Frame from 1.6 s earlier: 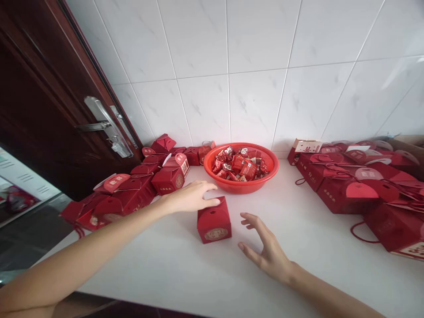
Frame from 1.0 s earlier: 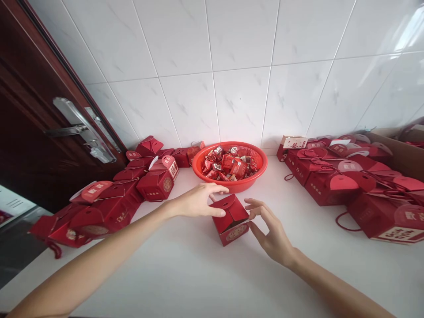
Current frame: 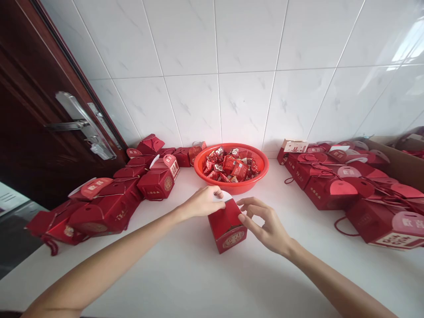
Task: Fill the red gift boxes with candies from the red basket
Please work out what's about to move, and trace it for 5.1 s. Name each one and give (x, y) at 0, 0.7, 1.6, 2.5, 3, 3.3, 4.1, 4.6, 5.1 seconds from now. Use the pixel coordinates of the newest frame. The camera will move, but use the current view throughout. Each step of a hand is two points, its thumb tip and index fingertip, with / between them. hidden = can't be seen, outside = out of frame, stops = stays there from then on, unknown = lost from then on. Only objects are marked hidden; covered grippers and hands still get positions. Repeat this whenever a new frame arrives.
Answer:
red cardboard gift box: (227, 225) (223, 228) (227, 224) (230, 216) stops
large red snack packet: hidden hidden hidden hidden (231, 161) (231, 161) (233, 163) (234, 161) (243, 157)
left hand: (224, 204)/(221, 201) (202, 222)/(224, 197) (206, 231)/(224, 191) (212, 183)/(217, 179) (220, 189)/(226, 178) (219, 186)/(226, 181) (225, 182)/(229, 181) (234, 173)/(233, 167) (234, 167)/(233, 165)
right hand: (241, 214)/(248, 228) (235, 229)/(233, 210) (245, 228)/(240, 197) (250, 180)/(247, 180) (239, 168)/(238, 170) (238, 171)/(237, 171) (239, 170)/(237, 170) (237, 164)/(238, 163) (242, 158)/(246, 161)

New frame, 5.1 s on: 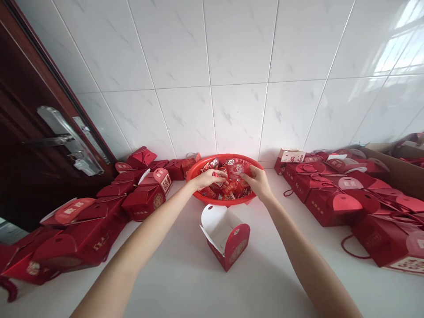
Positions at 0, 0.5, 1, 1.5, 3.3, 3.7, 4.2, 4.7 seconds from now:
large red snack packet: (238, 170) (244, 173) (241, 170) (247, 170) (254, 176) stops
small red candy with white label: (219, 176) (218, 178) (222, 173) (234, 167) (248, 170) (247, 170) (245, 169) (242, 171)
yellow and white wrapped candy: hidden hidden hidden hidden hidden (222, 172) (231, 173) (233, 164)
left hand: (229, 182)/(229, 179) (224, 166)/(228, 172) (224, 173)/(224, 164) (238, 174)/(236, 165) unknown
right hand: (238, 172)/(242, 175) (241, 171)/(237, 173) (241, 175)/(246, 172) (240, 171)/(245, 167) (248, 168)/(250, 165) (248, 169)/(249, 165) (245, 167)/(246, 165) (241, 170)/(241, 166)

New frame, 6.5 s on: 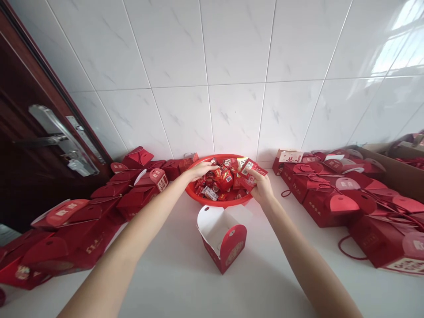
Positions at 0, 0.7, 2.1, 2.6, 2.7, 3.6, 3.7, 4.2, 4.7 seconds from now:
large red snack packet: (254, 174) (253, 175) (252, 175) (249, 176) (248, 177) (247, 180) (247, 179) (247, 178) (250, 175)
small red candy with white label: (247, 169) (246, 169) (245, 168) (243, 169) (242, 170) (240, 171) (240, 171) (237, 174) (243, 169)
yellow and white wrapped candy: (241, 163) (240, 163) (239, 164) (236, 165) (237, 164) (232, 165) (231, 166) (228, 169) (234, 164)
small dark red wrapped candy: hidden (211, 164) (210, 165) (222, 164) (227, 168) (225, 169) (223, 167) (218, 172) (218, 174)
left hand: (221, 169)/(219, 166) (219, 171)/(216, 172) (210, 170)/(212, 162) (231, 167)/(231, 160) (234, 172)/(236, 167) (234, 174)/(228, 158) (232, 173)/(226, 159) (229, 178)/(230, 163) (225, 179)/(223, 169)
right hand: (244, 168)/(247, 165) (244, 168)/(246, 164) (242, 168)/(245, 165) (240, 169)/(242, 165) (241, 169)/(242, 165) (238, 171)/(239, 167) (237, 171)/(239, 167) (235, 175)/(234, 169) (241, 169)/(241, 165)

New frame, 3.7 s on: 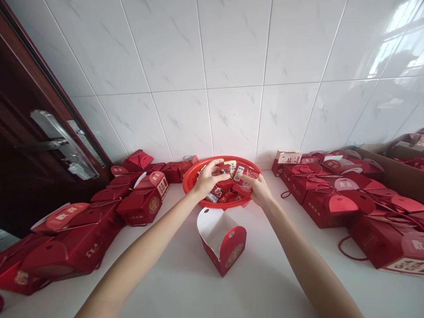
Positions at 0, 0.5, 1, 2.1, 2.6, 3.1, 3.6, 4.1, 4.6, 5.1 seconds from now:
large red snack packet: (246, 181) (246, 180) (250, 177) (245, 181) (248, 178) (247, 179) (248, 180) (244, 182) (237, 190) (236, 191)
small red candy with white label: (239, 173) (236, 176) (243, 171) (240, 169) (242, 168) (239, 169) (236, 174) (228, 187) (218, 204) hidden
yellow and white wrapped candy: (231, 168) (227, 171) (232, 166) (229, 165) (232, 163) (228, 166) (222, 173) (216, 195) (201, 210) (211, 259)
small dark red wrapped candy: (223, 169) (217, 174) (217, 176) (220, 171) (221, 170) (218, 169) (210, 168) (210, 183) (209, 198) (209, 214)
left hand: (231, 175)/(225, 161) (229, 180)/(229, 165) (225, 181)/(223, 171) (224, 171)/(223, 167) (224, 174)/(223, 167) (225, 172)/(223, 166) (220, 172)/(219, 162) (217, 189)/(213, 198) (218, 197)/(201, 209) (220, 226)/(217, 229)
right hand: (237, 173)/(238, 169) (234, 177)/(233, 171) (240, 171)/(240, 167) (238, 169)/(236, 166) (239, 167)/(238, 165) (236, 169)/(236, 166) (235, 175)/(235, 170) (229, 192)/(224, 177) (225, 185)/(224, 180) (228, 189)/(223, 184)

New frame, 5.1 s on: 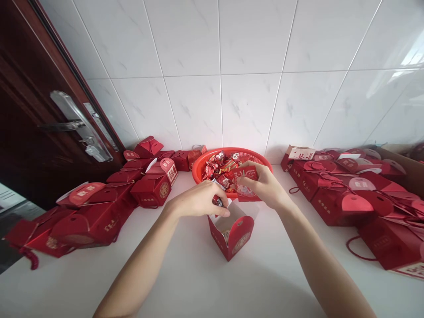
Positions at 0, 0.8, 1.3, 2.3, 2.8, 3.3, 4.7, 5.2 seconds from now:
red cardboard gift box: (231, 231) (229, 235) (231, 233) (229, 239) (228, 240) (231, 237) (227, 243) (226, 243)
large red snack packet: (246, 181) (258, 224) (246, 189) (233, 228) (231, 229) (229, 231) (229, 231) hidden
small dark red wrapped candy: (218, 201) (228, 210) (223, 230) hidden hidden hidden hidden hidden
left hand: (228, 214)/(225, 216) (224, 217)/(240, 205) (220, 220)/(224, 211) (213, 240)/(219, 226) (212, 241)/(213, 227) (222, 231)/(221, 220) (213, 230)/(219, 217) (219, 228)/(232, 205)
right hand: (239, 178)/(233, 174) (258, 239)/(248, 245) (242, 181)/(240, 180) (243, 241)/(233, 241) (241, 240)/(244, 242) (252, 234)/(241, 216) (247, 252)/(251, 259) (245, 250)/(241, 233)

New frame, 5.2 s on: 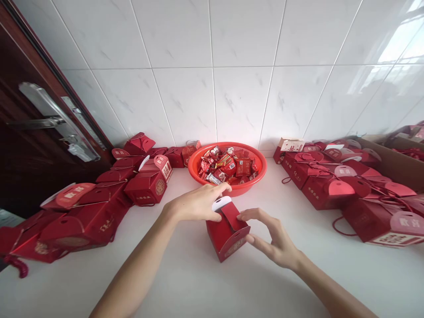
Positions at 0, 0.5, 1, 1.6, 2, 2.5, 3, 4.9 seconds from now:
red cardboard gift box: (227, 231) (230, 231) (241, 222) (252, 213) (252, 212) (258, 207) (281, 205) hidden
left hand: (220, 219)/(230, 197) (232, 225)/(232, 217) (245, 229)/(239, 210) (252, 215)/(254, 198) (251, 213)/(255, 195) (258, 207)/(260, 195) unknown
right hand: (246, 236)/(241, 221) (243, 220)/(243, 216) (249, 216)/(248, 205) (244, 220)/(251, 196) (247, 217)/(249, 196) (256, 211)/(256, 192) (282, 209)/(281, 191) (241, 239)/(231, 241)

